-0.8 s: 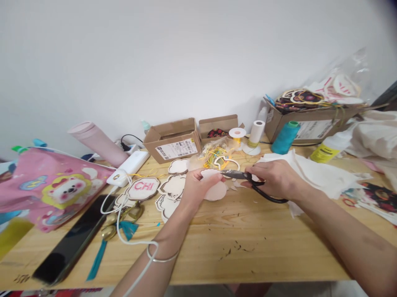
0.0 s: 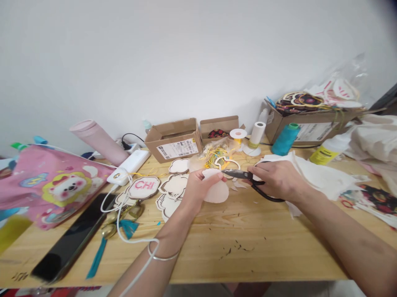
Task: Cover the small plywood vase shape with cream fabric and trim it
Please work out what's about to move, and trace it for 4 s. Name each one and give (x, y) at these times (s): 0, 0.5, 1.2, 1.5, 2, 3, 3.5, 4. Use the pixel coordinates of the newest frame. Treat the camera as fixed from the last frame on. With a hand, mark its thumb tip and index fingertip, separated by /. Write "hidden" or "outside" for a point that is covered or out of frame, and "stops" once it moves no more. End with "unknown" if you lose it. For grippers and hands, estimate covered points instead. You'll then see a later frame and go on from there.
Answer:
black scissors: (251, 178) (256, 173) (246, 179) (245, 179) (241, 183) (250, 173) (262, 167) (280, 189)
small plywood vase shape: (215, 186) (216, 184) (219, 187) (223, 181) (221, 191) (228, 171) (222, 197) (206, 197)
left hand: (223, 173)/(224, 180) (225, 173)/(225, 177) (214, 165)/(226, 175) (220, 167)/(226, 166) (209, 165)/(220, 171) (225, 168)/(219, 160) (243, 192)/(241, 189) (226, 194)/(223, 197)
right hand: (247, 177)/(251, 175) (240, 175)/(243, 176) (235, 180)/(232, 181) (231, 188)/(229, 178) (229, 193)/(227, 182) (236, 175)/(238, 169) (258, 166)/(248, 160) (264, 182)/(254, 173)

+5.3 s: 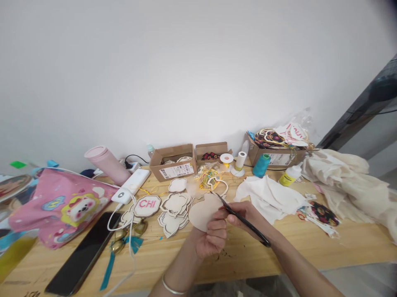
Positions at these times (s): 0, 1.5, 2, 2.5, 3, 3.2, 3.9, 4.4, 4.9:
black scissors: (242, 219) (245, 217) (243, 220) (243, 219) (239, 186) (227, 185) (241, 200) (239, 203) (238, 204)
small plywood vase shape: (205, 212) (198, 209) (199, 209) (200, 208) (198, 193) (208, 195) (207, 189) stops
left hand: (221, 211)/(213, 218) (217, 211)/(206, 217) (214, 210)/(206, 217) (215, 210)/(207, 217) (211, 193)/(205, 199) (216, 191)/(217, 196) (210, 185)/(209, 179) stops
right hand: (228, 219)/(217, 216) (233, 222)/(228, 216) (231, 224)/(228, 220) (232, 223)/(229, 222) (226, 183)/(224, 185) (218, 185)/(219, 180) (232, 199)/(230, 195) (228, 201)/(227, 202) (227, 202)/(229, 204)

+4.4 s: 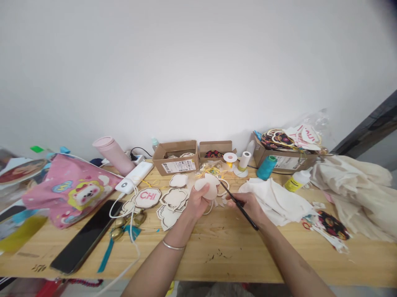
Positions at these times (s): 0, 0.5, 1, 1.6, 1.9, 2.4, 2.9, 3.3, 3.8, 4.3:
small plywood vase shape: (207, 187) (207, 188) (209, 190) (213, 192) (213, 192) (213, 193) (209, 191) stops
left hand: (210, 183)/(209, 178) (210, 184)/(211, 179) (213, 188)/(213, 184) (217, 189)/(217, 186) (217, 190)/(217, 187) (216, 191)/(217, 188) (213, 188)/(213, 185) stops

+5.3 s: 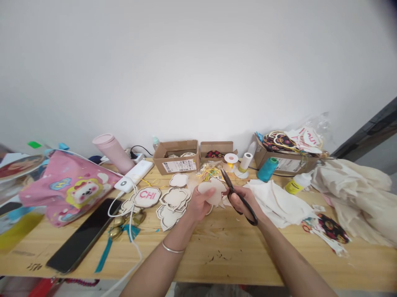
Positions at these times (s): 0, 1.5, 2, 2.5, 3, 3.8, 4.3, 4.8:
black scissors: (236, 196) (240, 199) (240, 199) (243, 198) (244, 197) (241, 189) (250, 191) (248, 192)
small plywood vase shape: (212, 192) (213, 193) (214, 194) (215, 196) (216, 196) (218, 198) (224, 195) (224, 201)
left hand: (215, 189)/(215, 184) (217, 191)/(219, 188) (218, 192)/(218, 188) (219, 194)/(219, 189) (219, 196)/(219, 190) (222, 194)/(222, 189) (222, 191)/(223, 186) (227, 198)/(230, 193)
right hand: (232, 194)/(224, 196) (234, 201)/(232, 205) (230, 199)/(229, 202) (237, 202)/(236, 205) (237, 201)/(236, 205) (231, 192)/(231, 184) (235, 191)/(239, 182) (234, 193)/(237, 185)

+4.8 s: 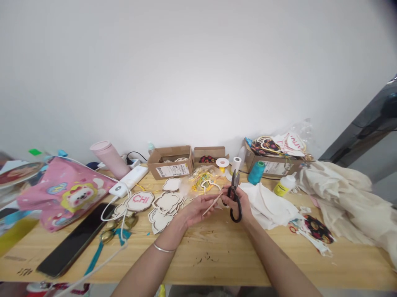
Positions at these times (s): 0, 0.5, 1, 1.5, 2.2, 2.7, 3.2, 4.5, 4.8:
black scissors: (234, 194) (231, 198) (228, 198) (242, 194) (281, 236) (283, 236) hidden (288, 243) (288, 243)
small plywood vase shape: (212, 204) (216, 200) (214, 202) (209, 194) (210, 202) (211, 207) (196, 197) (211, 216) (213, 218)
cream fabric piece: (268, 205) (268, 205) (268, 205) (268, 205) (268, 205) (268, 205) (268, 205) (260, 201) (261, 201)
left hand: (214, 200)/(219, 196) (214, 197)/(212, 193) (209, 190)/(212, 193) (206, 190)/(209, 187) (206, 194)/(211, 194) (210, 196)/(213, 197) (205, 195)/(211, 191) (217, 206)/(216, 195) (216, 206)/(216, 195)
right hand: (221, 195)/(225, 188) (219, 194)/(222, 186) (217, 195)/(217, 187) (233, 193)/(233, 182) (293, 244)/(273, 222) (297, 249)/(277, 227) unknown

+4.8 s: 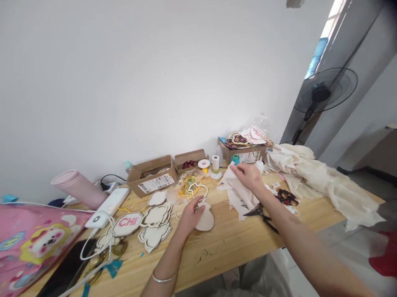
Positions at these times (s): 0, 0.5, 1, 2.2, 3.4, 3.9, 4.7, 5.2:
cream fabric piece: (242, 189) (241, 196) (241, 195) (234, 201) (230, 207) (227, 203) (229, 203) (232, 209)
left hand: (204, 205)/(203, 195) (200, 202)/(199, 195) (197, 203)/(199, 196) (211, 209)/(206, 200) (202, 232)/(204, 216) (203, 226)/(202, 206) (204, 231)/(201, 209) (202, 229)/(202, 216)
right hand: (231, 168)/(236, 176) (233, 215)/(227, 217) (231, 210)/(232, 209) (236, 226)/(231, 219) (222, 234)/(218, 230) (221, 230)/(218, 221) (228, 226)/(222, 220) (239, 236)/(234, 237)

